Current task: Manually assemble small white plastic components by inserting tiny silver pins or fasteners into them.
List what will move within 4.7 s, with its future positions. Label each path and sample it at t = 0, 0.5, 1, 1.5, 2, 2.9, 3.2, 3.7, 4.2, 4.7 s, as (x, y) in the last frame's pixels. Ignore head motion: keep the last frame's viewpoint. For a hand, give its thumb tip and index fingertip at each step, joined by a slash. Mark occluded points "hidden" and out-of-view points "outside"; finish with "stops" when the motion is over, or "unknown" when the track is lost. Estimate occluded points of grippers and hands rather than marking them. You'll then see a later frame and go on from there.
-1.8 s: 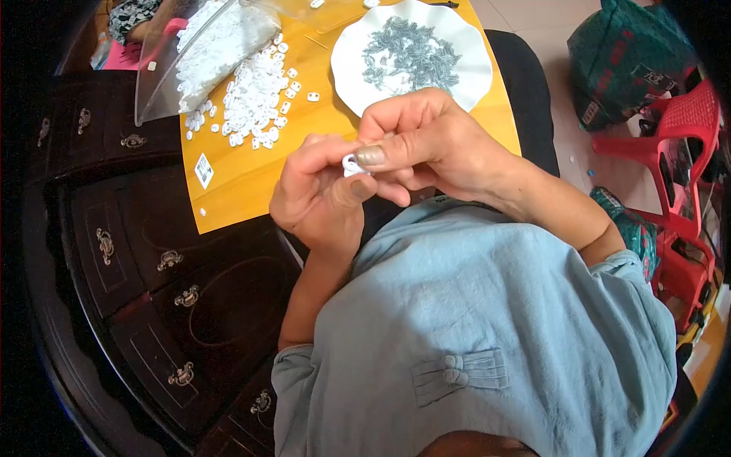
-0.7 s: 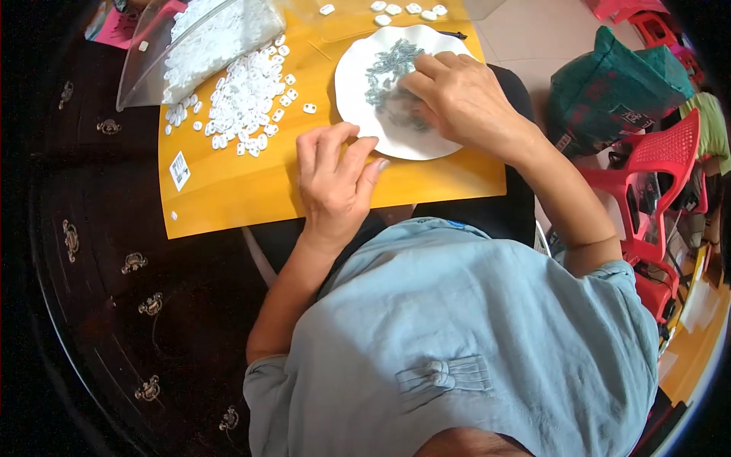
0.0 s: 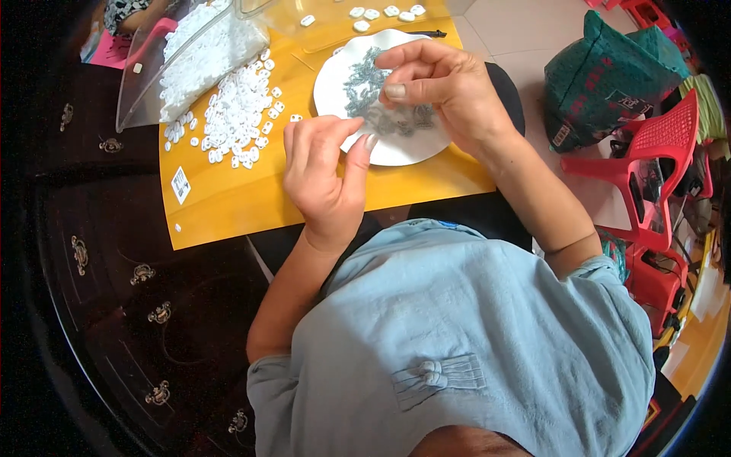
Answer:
white two-hole plastic piece: (296, 118) (296, 118) (296, 118) (296, 118) (296, 118) (316, 149) (325, 157) (329, 165) (333, 170) (335, 165)
tiny silver pin: (382, 90) (369, 134) (333, 153) (335, 160) hidden hidden (328, 144) (326, 157) hidden hidden
left hand: (366, 141)/(357, 124) (366, 144)/(365, 136) (316, 157)/(324, 157) (321, 162)/(331, 160) (304, 131)/(292, 116) (298, 145)/(306, 144) (312, 155)/(314, 159) (319, 160)/(322, 166) (325, 172)/(317, 161) (334, 171)/(322, 161)
right hand: (393, 92)/(379, 69) (376, 124)/(372, 109) (349, 145)/(341, 137) (342, 163)/(344, 152) (355, 140)/(355, 135) (339, 135)/(343, 135) (339, 145)/(343, 142) (335, 155)/(339, 150) (337, 156)/(335, 159) (339, 153)/(332, 153)

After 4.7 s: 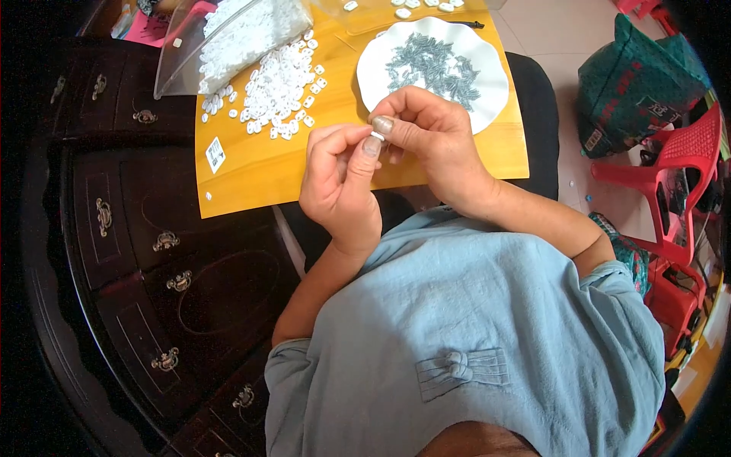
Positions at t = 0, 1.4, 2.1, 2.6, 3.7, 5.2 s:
white two-hole plastic piece: (377, 136) (365, 122) (360, 129) (356, 133) (357, 142) (342, 148)
tiny silver pin: hidden (371, 117) (367, 124) (365, 129) (362, 136) (349, 142)
left hand: (375, 141)/(364, 130) (355, 124)/(362, 123) (358, 133)/(361, 137) (350, 137)/(355, 136) (352, 144)/(358, 145) (343, 151)/(343, 154)
right hand: (382, 122)/(375, 123) (386, 111)/(379, 112) (374, 129)/(371, 128) (375, 128)/(371, 125) (378, 132)/(368, 125) (370, 143)/(360, 135)

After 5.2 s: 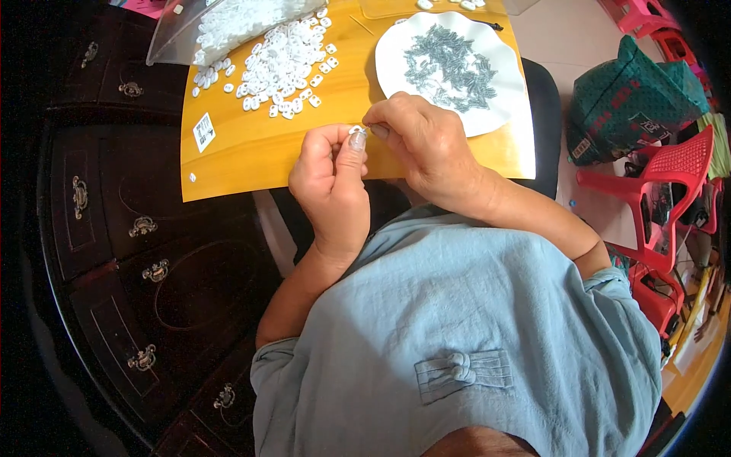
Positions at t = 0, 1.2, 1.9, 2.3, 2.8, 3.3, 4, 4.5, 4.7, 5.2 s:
white two-hole plastic piece: (356, 131) (350, 147) (273, 126) (278, 127) (277, 129) (296, 86) (352, 97) (379, 102) stops
tiny silver pin: (364, 126) (357, 146) (307, 128) (281, 119) (279, 121) (307, 109) (358, 89) (387, 96) (386, 97) hidden
white two-hole plastic piece: hidden hidden hidden hidden hidden (314, 139) (384, 83) (395, 84) (394, 84) (390, 90)
left hand: (356, 135)/(355, 138) (348, 150)/(347, 155) (271, 130)/(276, 129) (273, 130)/(279, 129) (271, 133)/(276, 132) (283, 91)/(294, 84) (343, 99)/(348, 95) (374, 104)/(373, 108) (371, 103)/(373, 108) (375, 106)/(376, 103)
right hand: (386, 129)/(377, 120) (370, 149)/(362, 144) (318, 108)/(313, 101) (310, 103)/(312, 94) (313, 116)/(313, 105) (326, 144)/(315, 132) (391, 85)/(382, 89) (406, 82)/(403, 93) (404, 83)/(401, 93) (403, 88)/(398, 100)

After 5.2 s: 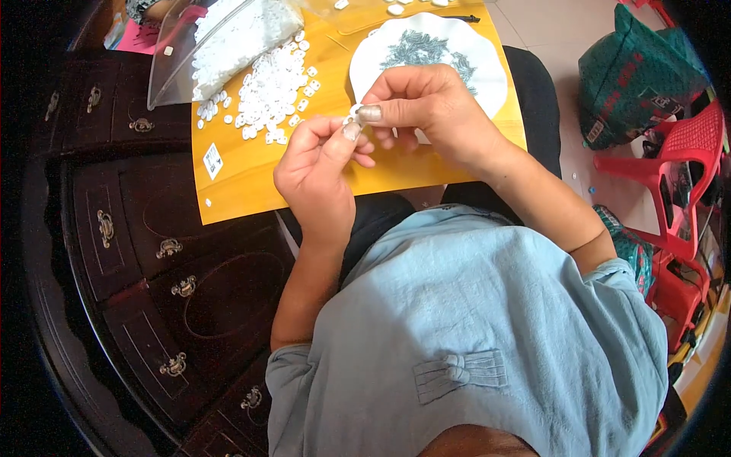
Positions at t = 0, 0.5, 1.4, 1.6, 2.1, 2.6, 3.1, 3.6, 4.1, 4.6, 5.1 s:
white two-hole plastic piece: (351, 122) (363, 139) (372, 157) (368, 153) hidden hidden hidden hidden hidden hidden hidden
white two-hole plastic piece: (356, 112) (363, 126) (369, 149) (366, 146) hidden hidden hidden hidden hidden hidden hidden
tiny silver pin: hidden hidden hidden hidden hidden hidden hidden (406, 86) (421, 80) (391, 136) (340, 170)
left hand: (348, 128)/(348, 125) (374, 147)/(359, 112) (391, 164)/(363, 138) (390, 158)/(365, 137) (323, 150)/(306, 131) (331, 142)/(325, 137) (382, 118)/(376, 111) (394, 104)/(389, 98) (407, 90)/(411, 85) (379, 138)/(389, 137) (311, 148)/(303, 142)
right hand: (368, 108)/(367, 120) (373, 121)/(377, 132) (382, 144)/(385, 156) (379, 143)/(382, 154) outside (444, 60)/(430, 44) (442, 86)/(433, 74) (431, 80)/(422, 76) (432, 77)/(425, 70) (401, 137)/(398, 130) (354, 168)/(352, 165)

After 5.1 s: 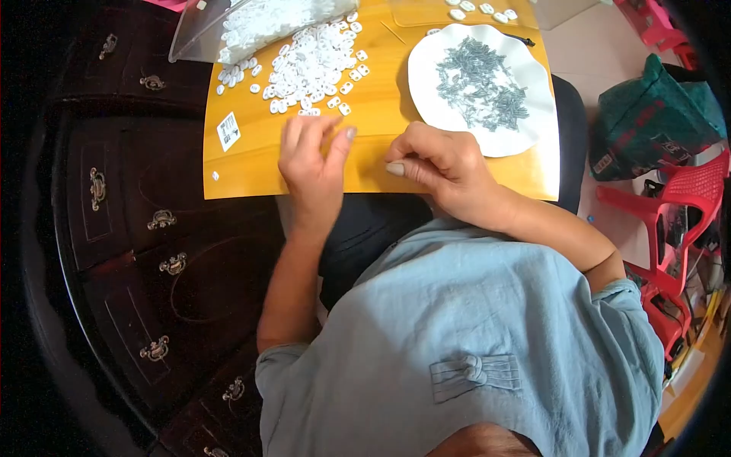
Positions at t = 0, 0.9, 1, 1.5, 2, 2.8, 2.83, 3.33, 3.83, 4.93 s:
white two-hole plastic piece: (344, 109) (368, 131) (387, 139) (404, 135) (421, 131) (411, 136) (411, 136) (414, 137) (414, 138) hidden
tiny silver pin: (386, 163) (402, 139) (404, 136) hidden hidden (420, 132) stops
left hand: (349, 134)/(342, 127) (353, 124)/(364, 133) (371, 131)/(387, 136) (410, 129)/(440, 135) (410, 135)/(422, 132) (397, 139)/(403, 135) (397, 139)/(403, 135) (410, 141)/(411, 139) (411, 141)/(412, 141) unknown
right hand: (401, 164)/(400, 160) (414, 152)/(415, 150) (420, 138)/(421, 136) (431, 131)/(432, 126) (439, 127)/(435, 127) (433, 132)/(428, 133) (433, 132)/(428, 134) (434, 133)/(431, 135) (434, 133)/(429, 134) (436, 138)/(433, 139)

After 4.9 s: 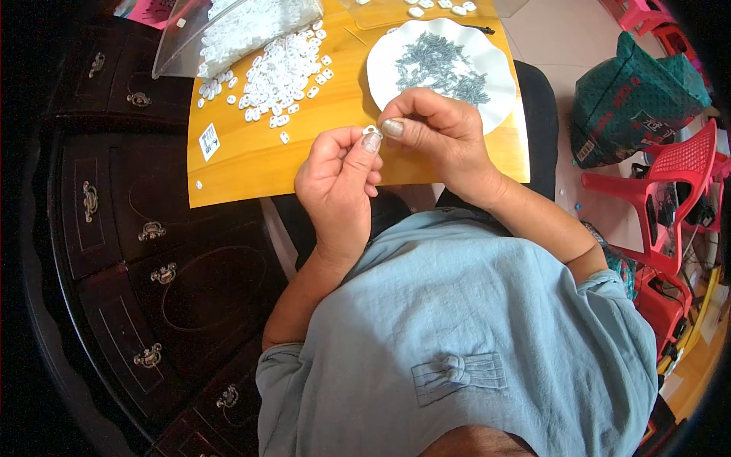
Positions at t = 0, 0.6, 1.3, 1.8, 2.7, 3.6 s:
white two-hole plastic piece: hidden (368, 133) (371, 143) (363, 145) (295, 153) (274, 154)
tiny silver pin: (379, 127) (376, 130) (376, 138) (369, 138) (296, 145) hidden
right hand: (390, 127)/(389, 129) (387, 133)/(388, 129) (396, 137)/(390, 131) (387, 123)/(380, 113) (330, 94)/(334, 88) (302, 112)/(302, 106)

